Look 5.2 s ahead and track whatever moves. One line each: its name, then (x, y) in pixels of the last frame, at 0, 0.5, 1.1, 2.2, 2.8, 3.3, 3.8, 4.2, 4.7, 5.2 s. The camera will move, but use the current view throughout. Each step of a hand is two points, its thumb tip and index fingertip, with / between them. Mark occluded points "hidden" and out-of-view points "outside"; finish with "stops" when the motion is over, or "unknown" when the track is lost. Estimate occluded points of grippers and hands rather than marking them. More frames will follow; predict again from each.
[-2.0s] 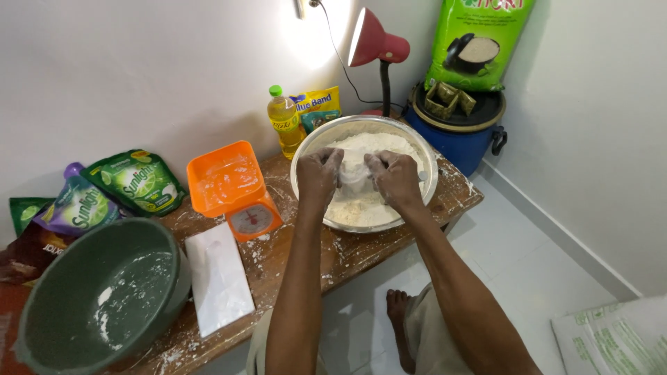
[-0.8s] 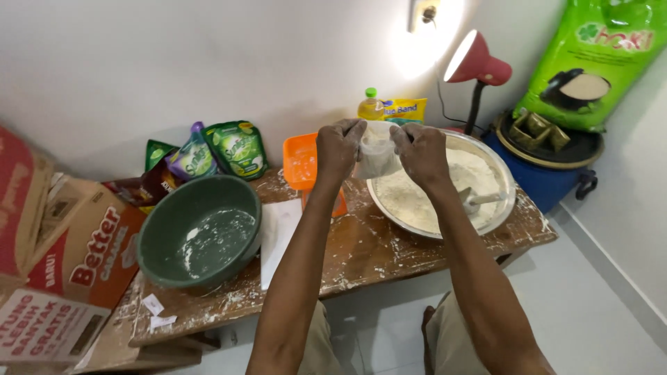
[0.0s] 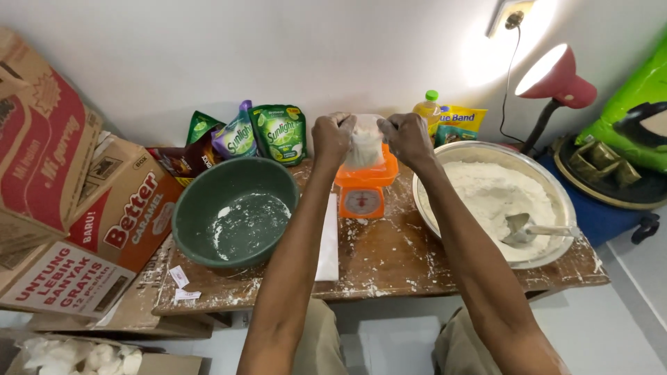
small clear plastic bag of flour: (364, 143) (363, 148) (366, 149) (366, 149) (366, 149) (366, 149) (369, 146) (370, 145) (380, 129) (429, 161)
left hand: (353, 116)/(351, 116) (355, 123)/(349, 125) (339, 123)/(341, 141) (303, 189)/(313, 206) (310, 175)/(321, 184) (347, 132)/(342, 144) (364, 129)/(356, 134) (355, 129)/(359, 130) (362, 113)/(368, 113) (412, 139)/(413, 143)
right hand: (379, 122)/(382, 136) (373, 127)/(384, 150) (384, 127)/(385, 143) (432, 178)/(426, 187) (420, 166)/(415, 171) (407, 154)/(403, 158) (384, 136)/(384, 153) (382, 138)/(379, 150) (400, 127)/(392, 128) (453, 145)/(443, 156)

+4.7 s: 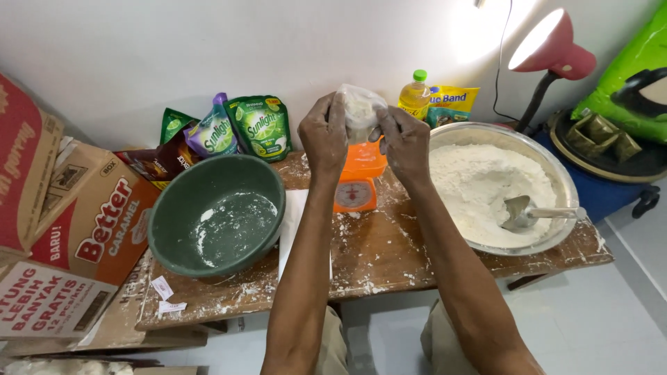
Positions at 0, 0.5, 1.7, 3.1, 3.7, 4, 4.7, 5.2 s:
small clear plastic bag of flour: (360, 114) (416, 146) (481, 190) (470, 190) (470, 192) (471, 195) (477, 198) (480, 203)
metal scoop: (527, 213) (527, 213) (518, 184) (531, 211) (534, 209) (550, 208) (546, 201) (520, 201)
left hand: (337, 97)/(345, 96) (396, 123)/(397, 128) (474, 161)/(470, 168) (467, 161)/(465, 168) (467, 162)/(466, 169) (469, 166)/(466, 172) (475, 170)/(472, 172) (482, 177)/(480, 179)
right hand: (381, 110)/(373, 112) (440, 127)/(430, 139) (527, 190)/(536, 192) (559, 222)/(560, 222) (559, 223)/(560, 223) (581, 224)/(579, 221) (581, 218)/(578, 208) (555, 211)/(556, 214)

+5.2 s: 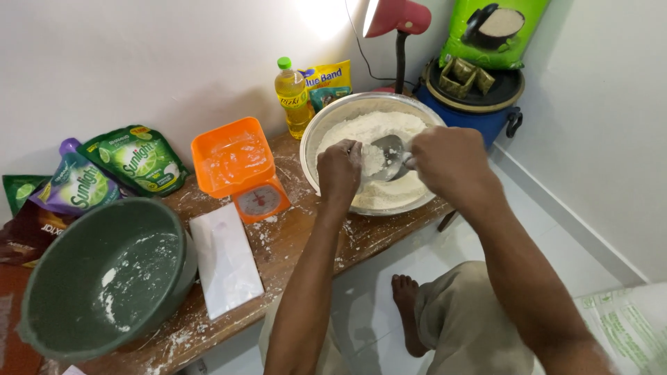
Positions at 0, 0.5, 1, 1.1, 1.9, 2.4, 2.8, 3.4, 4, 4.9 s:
small clear plastic bag of flour: (367, 169) (365, 167) (361, 166) (360, 165) (366, 156) (378, 152) (377, 148) (385, 145) (376, 147) (243, 136)
metal scoop: (391, 158) (369, 153) (367, 143) (368, 141) (405, 171) stops
left hand: (360, 145)/(361, 147) (352, 143)/(356, 144) (348, 143)/(351, 143) (347, 143)/(351, 142) (351, 135)/(354, 134) (360, 128)/(362, 127) (362, 125)/(362, 123) (366, 120)/(370, 112) (357, 115)/(359, 113) (202, 108)/(210, 107)
right hand: (417, 159)/(420, 161) (384, 134)/(393, 148) (395, 127)/(403, 143) (397, 130)/(402, 143) (418, 166)/(417, 172) (390, 136)/(391, 147) (395, 122)/(392, 127) (404, 123)/(404, 128) (396, 116)/(395, 125) (246, 96)/(250, 104)

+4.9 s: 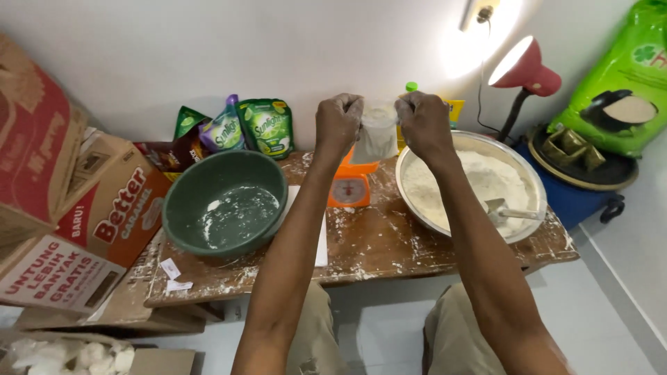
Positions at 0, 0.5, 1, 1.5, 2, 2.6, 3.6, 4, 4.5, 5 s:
small clear plastic bag of flour: (377, 132) (349, 134) stops
left hand: (362, 102)/(365, 103) (334, 111)/(338, 112) (340, 109)/(332, 113) (333, 105)/(332, 120) (316, 117)/(319, 132) (291, 173)/(302, 193) (294, 194)/(302, 206) (303, 186)/(310, 206) (320, 158)/(320, 158) (340, 117)/(336, 122)
right hand: (397, 102)/(395, 110) (366, 111)/(365, 118) (357, 110)/(365, 130) (359, 109)/(367, 131) (370, 115)/(373, 134) (399, 175)/(398, 177) (402, 198)/(404, 190) (397, 197)/(398, 189) (379, 171)/(380, 168) (365, 112)/(368, 125)

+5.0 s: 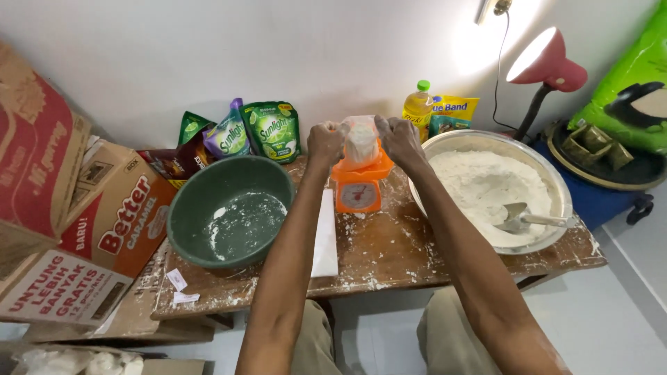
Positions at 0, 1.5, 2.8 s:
small clear plastic bag of flour: (360, 142) (367, 193) (364, 239)
left hand: (349, 125)/(344, 130) (355, 161)/(356, 165) (356, 221)/(355, 218)
right hand: (376, 118)/(379, 132) (389, 162)/(392, 177) (372, 233)/(374, 227)

